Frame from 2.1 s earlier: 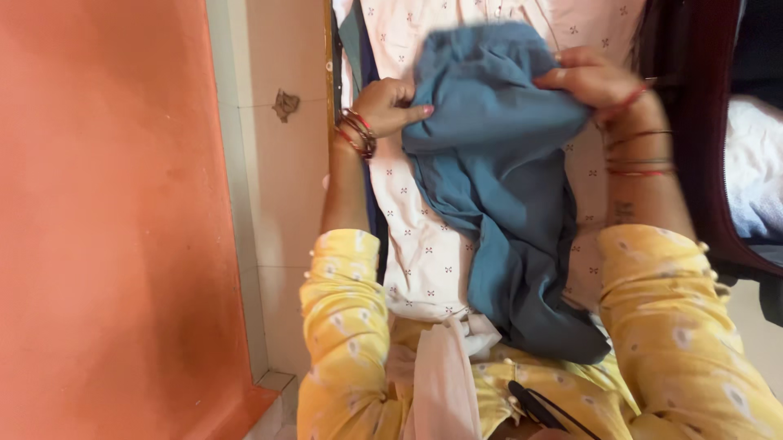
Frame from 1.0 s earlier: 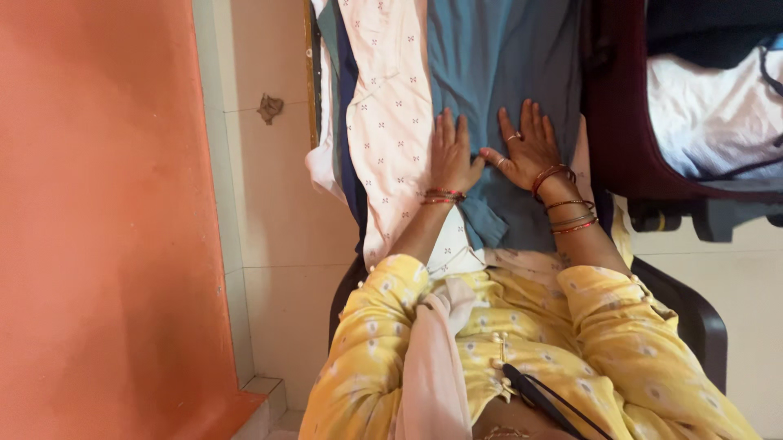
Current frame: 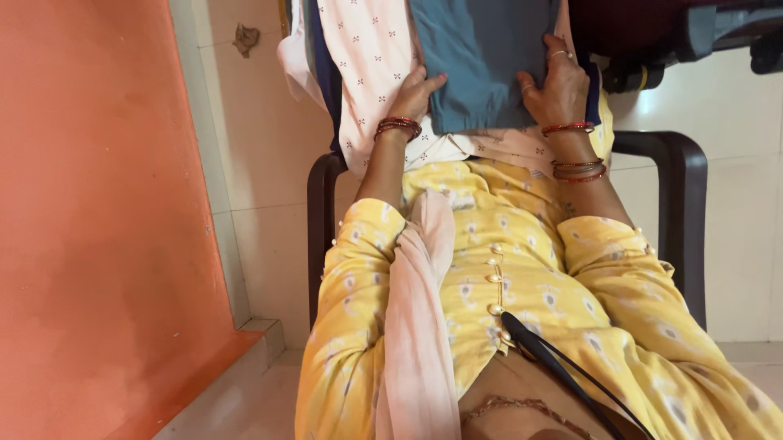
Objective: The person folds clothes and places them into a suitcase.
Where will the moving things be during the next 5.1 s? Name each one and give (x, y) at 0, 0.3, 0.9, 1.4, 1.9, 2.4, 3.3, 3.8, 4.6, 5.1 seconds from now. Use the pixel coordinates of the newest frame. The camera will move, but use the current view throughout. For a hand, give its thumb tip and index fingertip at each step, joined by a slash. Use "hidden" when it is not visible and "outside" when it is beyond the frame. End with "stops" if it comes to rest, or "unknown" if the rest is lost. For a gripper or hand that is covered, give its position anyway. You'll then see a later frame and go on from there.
blue trousers: (486, 55) (493, 64) (481, 64) (450, 54) (448, 40) (447, 31) (473, 48) (474, 77) (475, 80) (471, 87)
left hand: (443, 76)/(444, 64) (448, 83)/(451, 76) (455, 81)/(439, 98) (421, 78)/(419, 83) (422, 92)/(421, 88) (414, 97)/(414, 84) (417, 121)/(410, 98) (427, 176)/(430, 178) (413, 150)/(437, 137) (439, 169)/(425, 177)
right hand: (523, 75)/(548, 36) (553, 64)/(571, 38) (541, 76)/(556, 55) (519, 94)/(531, 67) (474, 93)/(471, 109) (466, 81)/(467, 81) (512, 90)/(539, 66) (516, 171)/(509, 170) (543, 140)/(522, 116) (526, 176)/(516, 165)

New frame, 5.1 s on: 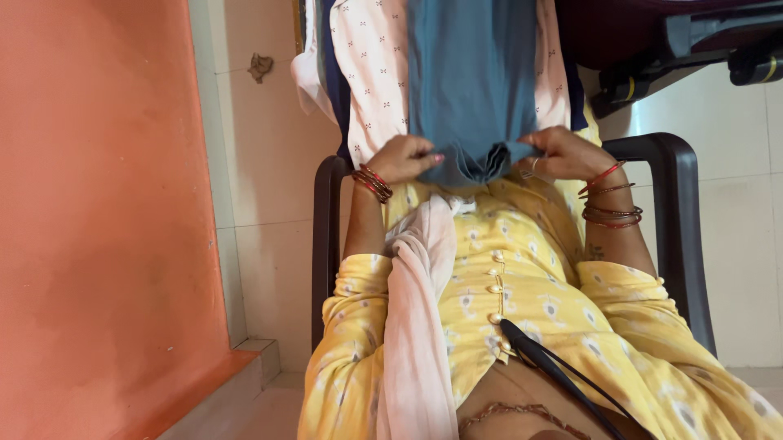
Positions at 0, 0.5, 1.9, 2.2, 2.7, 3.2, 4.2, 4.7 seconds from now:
blue trousers: (472, 79) (474, 69) (469, 56) (472, 59) (465, 74) (461, 78) (461, 78) (462, 71)
left hand: (442, 157)/(428, 166) (429, 85)/(417, 103) (428, 132)/(433, 106) (422, 130)/(428, 99) (405, 118)/(417, 94) (401, 115)/(404, 100) (411, 99)/(396, 84) (410, 90)/(394, 81)
right hand: (524, 165)/(515, 156) (523, 84)/(534, 85) (516, 122)/(509, 89) (531, 108)/(522, 84) (529, 105)/(512, 86) (520, 107)/(512, 91) (518, 100)/(519, 88) (524, 80)/(530, 70)

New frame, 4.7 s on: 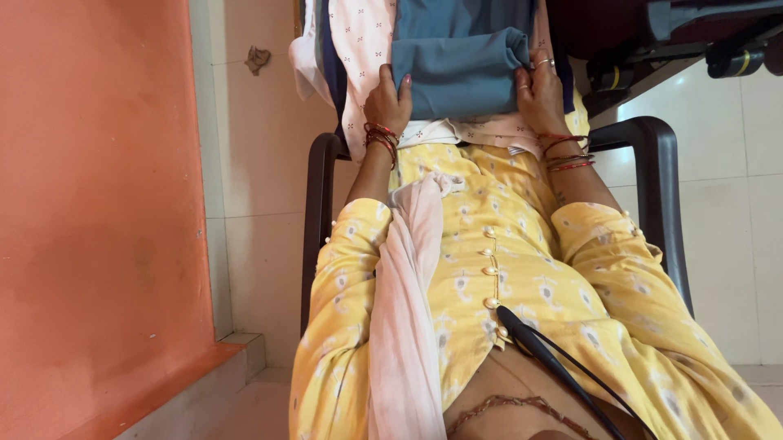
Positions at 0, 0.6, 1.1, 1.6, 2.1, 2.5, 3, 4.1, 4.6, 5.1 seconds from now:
left hand: (408, 77)/(393, 68) (402, 66)/(391, 69) (455, 92)/(430, 61) (428, 120)/(411, 66) (400, 110)/(403, 89) (405, 98)/(400, 86) (413, 109)/(396, 89) (406, 70)/(402, 73) (404, 69)/(397, 78) (432, 84)/(413, 56)
right hand: (520, 68)/(526, 58) (523, 82)/(517, 66) (466, 113)/(489, 71) (503, 109)/(497, 69) (521, 95)/(516, 78) (514, 99)/(511, 85) (506, 129)/(501, 102) (517, 78)/(519, 42) (529, 60)/(550, 34) (481, 90)/(493, 58)

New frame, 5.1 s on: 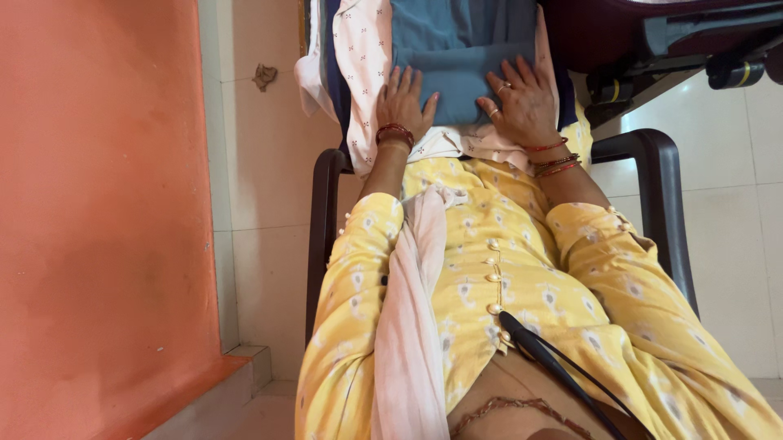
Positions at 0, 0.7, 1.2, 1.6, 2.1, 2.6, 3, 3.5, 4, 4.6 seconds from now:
blue trousers: (462, 61) (461, 59) (467, 66) (466, 72) (467, 70) (466, 67) (464, 65) (464, 65) (467, 62) (472, 78)
left hand: (433, 94)/(415, 67) (411, 114)/(410, 86) (426, 113)/(410, 89) (426, 136)/(405, 84) (417, 97)/(403, 84) (409, 92)/(390, 67) (420, 88)/(399, 65) (451, 102)/(406, 60) (420, 117)/(412, 95) (419, 130)/(395, 92)
right hand: (481, 100)/(493, 69) (510, 103)/(506, 80) (538, 83)/(536, 72) (506, 132)/(517, 84) (520, 87)/(519, 87) (528, 77)/(546, 58) (511, 83)/(534, 44) (480, 125)/(507, 66) (521, 102)/(525, 73) (525, 82)/(553, 53)

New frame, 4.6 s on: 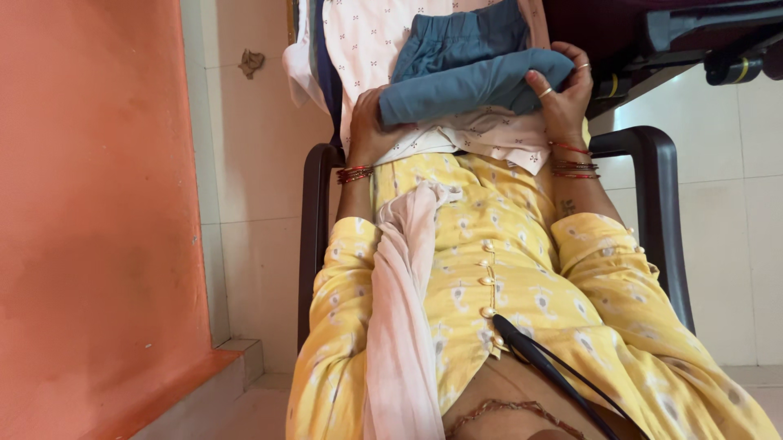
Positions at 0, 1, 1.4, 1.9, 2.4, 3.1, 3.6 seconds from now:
blue trousers: (471, 71) (455, 48) (456, 41) (456, 49) (453, 47) (463, 34) (464, 9)
left hand: (416, 125)/(392, 86) (405, 54)/(379, 62) (379, 48)/(365, 62) (408, 61)/(383, 84) (397, 56)/(385, 83) (446, 47)/(447, 52) (457, 27)/(459, 24)
right hand: (525, 76)/(554, 46) (531, 41)/(545, 11) (542, 32)/(553, 12) (525, 70)/(519, 49) (502, 81)/(506, 31) (507, 72)/(502, 37) (510, 18)/(507, 11)

